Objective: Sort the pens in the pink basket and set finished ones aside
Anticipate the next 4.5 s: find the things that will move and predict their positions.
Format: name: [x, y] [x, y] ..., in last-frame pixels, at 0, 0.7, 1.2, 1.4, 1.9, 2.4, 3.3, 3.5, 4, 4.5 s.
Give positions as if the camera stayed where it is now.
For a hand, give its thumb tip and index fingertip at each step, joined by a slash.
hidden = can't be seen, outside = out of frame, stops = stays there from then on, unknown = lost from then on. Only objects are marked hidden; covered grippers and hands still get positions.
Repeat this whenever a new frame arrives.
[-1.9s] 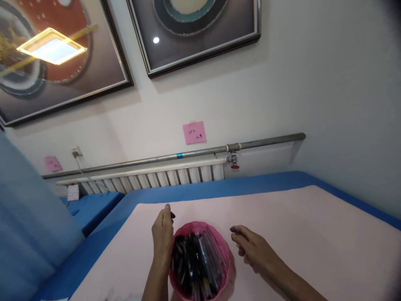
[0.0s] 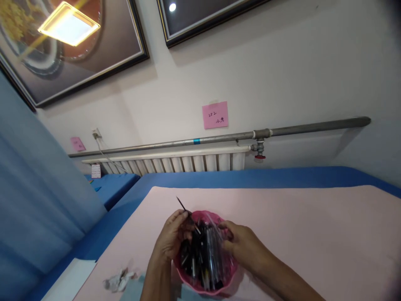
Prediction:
clear pen barrel with black grip: [216, 226] [204, 232] [202, 233] [204, 234] [215, 223] [217, 224] [211, 226] [207, 230] stops
thin black ink refill: [187, 214] [179, 208] [180, 208] [182, 207] hidden hidden hidden hidden hidden hidden
left hand: [191, 213]/[188, 216] [184, 206]/[182, 209] [185, 206]/[184, 210] [189, 208]/[188, 212] [180, 213]/[178, 219] [185, 229]/[183, 232] [190, 214]/[188, 218] [185, 208]/[184, 210] [190, 211]/[190, 211] [194, 213]/[193, 217]
right hand: [227, 243]/[215, 236] [220, 251]/[210, 249] [221, 252]/[211, 253] [220, 251]/[209, 250] [219, 233]/[213, 229] [221, 231]/[215, 228] [217, 237]/[210, 230] [215, 241]/[206, 235] [216, 243]/[204, 236] [214, 243]/[203, 238]

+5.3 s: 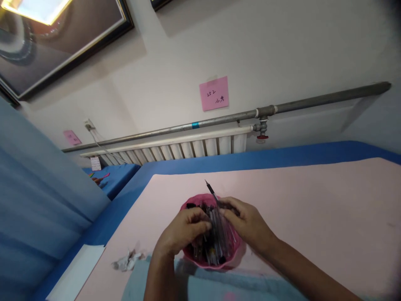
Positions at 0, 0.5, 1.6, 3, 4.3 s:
clear pen barrel with black grip: [217, 201] [216, 199] [249, 181] [323, 217] [304, 222]
black pen end cap: hidden hidden [274, 250] [300, 236] [290, 247]
left hand: [211, 222]/[211, 225] [216, 259]/[228, 270] [251, 246]/[257, 250] [300, 235]/[288, 228] [287, 240]/[275, 236]
right hand: [222, 209]/[214, 203] [223, 208]/[213, 201] [242, 187]/[247, 188] [310, 218]/[310, 224] [293, 227]/[301, 231]

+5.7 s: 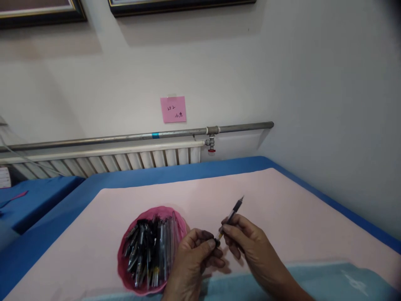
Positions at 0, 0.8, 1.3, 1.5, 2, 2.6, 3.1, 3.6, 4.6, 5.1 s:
clear pen barrel with black grip: [229, 220] [230, 217] [228, 215] [228, 215] [229, 220] [218, 224] [218, 223] [216, 228] stops
black pen end cap: [216, 243] [220, 243] [219, 243] [219, 242] [222, 245] [214, 251] [215, 252] stops
left hand: [217, 237]/[210, 237] [222, 238]/[215, 238] [222, 238]/[215, 239] [216, 236]/[214, 234] [134, 216]/[138, 214] [136, 222]/[142, 220] [121, 220]/[125, 216] [130, 219]/[131, 218] [132, 221]/[137, 217] [131, 246]/[144, 233]
right hand: [224, 223]/[222, 224] [219, 225]/[226, 230] [220, 226]/[224, 225] [220, 227]/[225, 226] [219, 224]/[222, 227] [213, 227]/[213, 229] [213, 229]/[213, 229] [211, 233]/[210, 231] [209, 236]/[207, 232] [208, 237]/[208, 235]

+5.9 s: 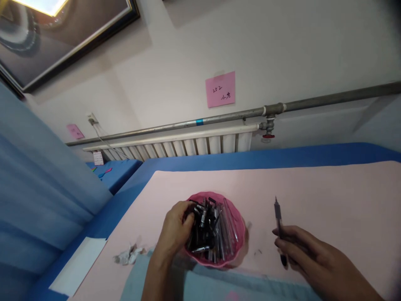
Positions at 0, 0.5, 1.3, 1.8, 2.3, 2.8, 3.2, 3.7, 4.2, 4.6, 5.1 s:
clear pen barrel with black grip: [280, 230] [280, 231] [279, 232] [269, 235] [258, 243] [259, 243] [261, 243] [259, 247] [262, 245] [263, 247] [259, 244]
small silver pen tip cone: hidden hidden hidden [217, 212] [227, 227] [228, 230] [227, 231] [231, 235] [232, 225] [230, 223] [225, 220]
left hand: [195, 216]/[203, 207] [211, 225]/[212, 220] [207, 221]/[211, 219] [215, 214]/[218, 212] [226, 228]/[230, 227] [226, 233]/[232, 234] [225, 233]/[231, 233] [231, 235]/[239, 238] [232, 220]/[226, 223] [231, 217]/[225, 212] [225, 214]/[218, 206]
right hand: [274, 238]/[272, 236] [274, 238]/[272, 236] [275, 239]/[271, 241] [274, 246]/[265, 243] [274, 253]/[256, 239] [277, 251]/[261, 246] [281, 253]/[260, 241] [281, 255]/[262, 247] [277, 256]/[267, 254] [273, 257]/[271, 261] [270, 258]/[263, 254]

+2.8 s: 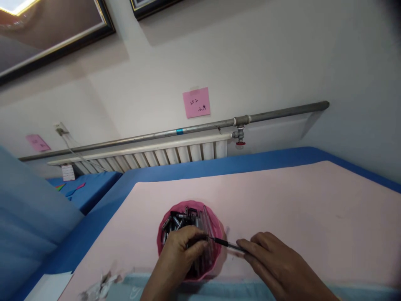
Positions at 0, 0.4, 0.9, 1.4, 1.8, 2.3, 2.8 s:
small silver pen tip cone: [207, 238] [206, 239] [209, 243] [209, 233] [208, 231] [203, 228] [204, 228]
left hand: [205, 242]/[210, 242] [203, 242]/[210, 241] [209, 243]/[216, 245] [209, 227]/[205, 232] [207, 225]/[203, 220] [203, 222]/[198, 215] [202, 222]/[197, 215]
right hand: [249, 252]/[236, 250] [251, 253]/[235, 245] [252, 255]/[237, 250] [248, 258]/[240, 257] [246, 259]/[244, 263] [243, 261]/[238, 257] [244, 257]/[244, 265]

